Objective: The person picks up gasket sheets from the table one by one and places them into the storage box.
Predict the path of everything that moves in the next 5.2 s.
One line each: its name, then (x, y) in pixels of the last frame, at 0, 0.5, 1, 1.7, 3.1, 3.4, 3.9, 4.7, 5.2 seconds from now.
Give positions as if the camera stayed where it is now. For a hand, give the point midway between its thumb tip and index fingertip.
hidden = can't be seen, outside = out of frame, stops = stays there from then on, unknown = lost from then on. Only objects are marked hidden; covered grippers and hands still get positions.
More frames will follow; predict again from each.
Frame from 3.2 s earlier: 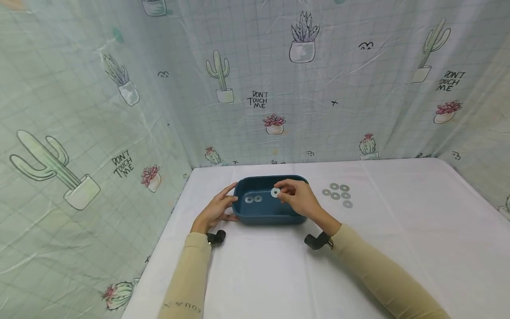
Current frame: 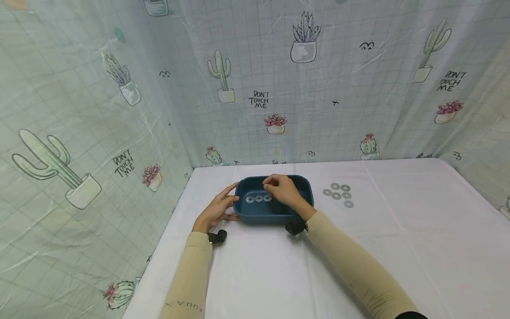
gray ring gasket: (346, 188) (346, 188) (346, 188) (346, 188) (345, 188) (344, 186) (345, 185) (334, 170) (319, 169)
right hand: (262, 186) (301, 170) (332, 163) (343, 179) (346, 189) (345, 188) (345, 184) (334, 169) (319, 166)

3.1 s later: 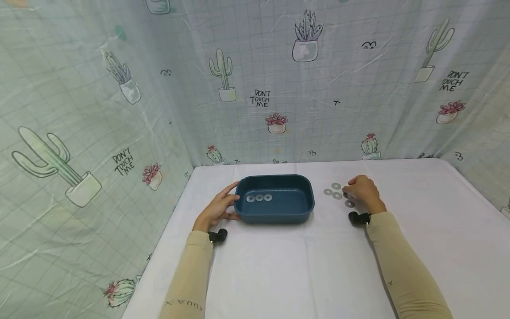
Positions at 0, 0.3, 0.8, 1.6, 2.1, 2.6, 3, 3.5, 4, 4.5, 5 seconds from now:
gray ring gasket: (346, 188) (345, 186) (346, 185) (335, 170) (320, 169) (307, 171) (298, 175) (287, 181) (282, 184) (276, 185) (277, 192)
right hand: (347, 189) (346, 187) (346, 184) (336, 168) (320, 166) (308, 169) (298, 172) (286, 179) (280, 182) (275, 183) (277, 191)

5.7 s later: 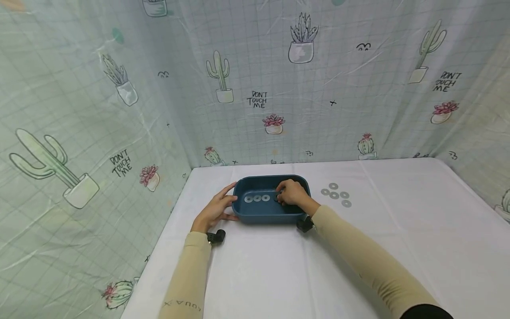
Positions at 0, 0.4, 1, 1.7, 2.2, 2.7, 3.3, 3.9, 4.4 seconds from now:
right hand: (275, 195) (277, 195) (274, 184) (332, 180) (344, 193) (345, 196) (346, 197) (345, 196) (343, 194)

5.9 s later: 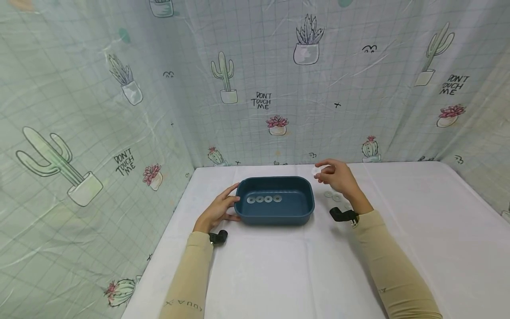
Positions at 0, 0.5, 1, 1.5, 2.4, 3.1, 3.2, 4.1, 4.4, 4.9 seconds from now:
gray ring gasket: (318, 171) (303, 175) (292, 180) (287, 185) (286, 194) (286, 196) stops
right hand: (315, 171) (300, 174) (290, 180) (285, 185) (284, 195) (284, 195) (284, 195) (284, 192) (287, 184) (329, 180)

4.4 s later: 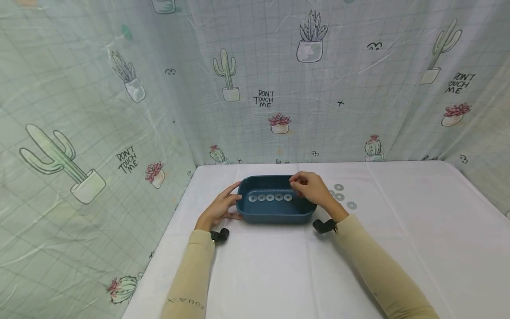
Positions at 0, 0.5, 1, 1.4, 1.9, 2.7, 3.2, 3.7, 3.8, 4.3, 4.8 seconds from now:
gray ring gasket: (351, 205) (351, 205) (351, 205) (352, 205) (353, 205) (352, 204) (349, 198) (345, 192) (344, 192) (338, 188) (330, 186)
right hand: (289, 183) (331, 179) (349, 203) (350, 207) (351, 207) (349, 207) (347, 200) (343, 195) (341, 194) (336, 191) (329, 189)

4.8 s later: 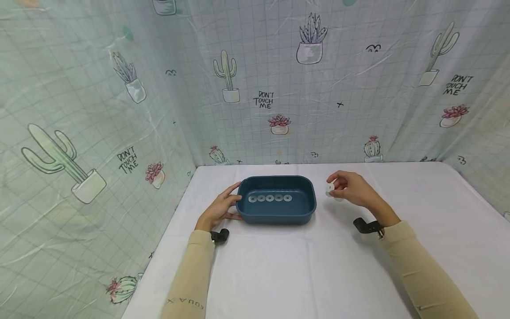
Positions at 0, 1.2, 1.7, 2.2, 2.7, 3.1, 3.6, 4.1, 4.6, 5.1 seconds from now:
gray ring gasket: (330, 187) (299, 192) (280, 191) (263, 193) (254, 198) (252, 201) (252, 205) stops
right hand: (329, 189) (298, 193) (278, 192) (261, 195) (250, 199) (249, 202) (250, 207) (251, 204) (255, 187) (304, 170)

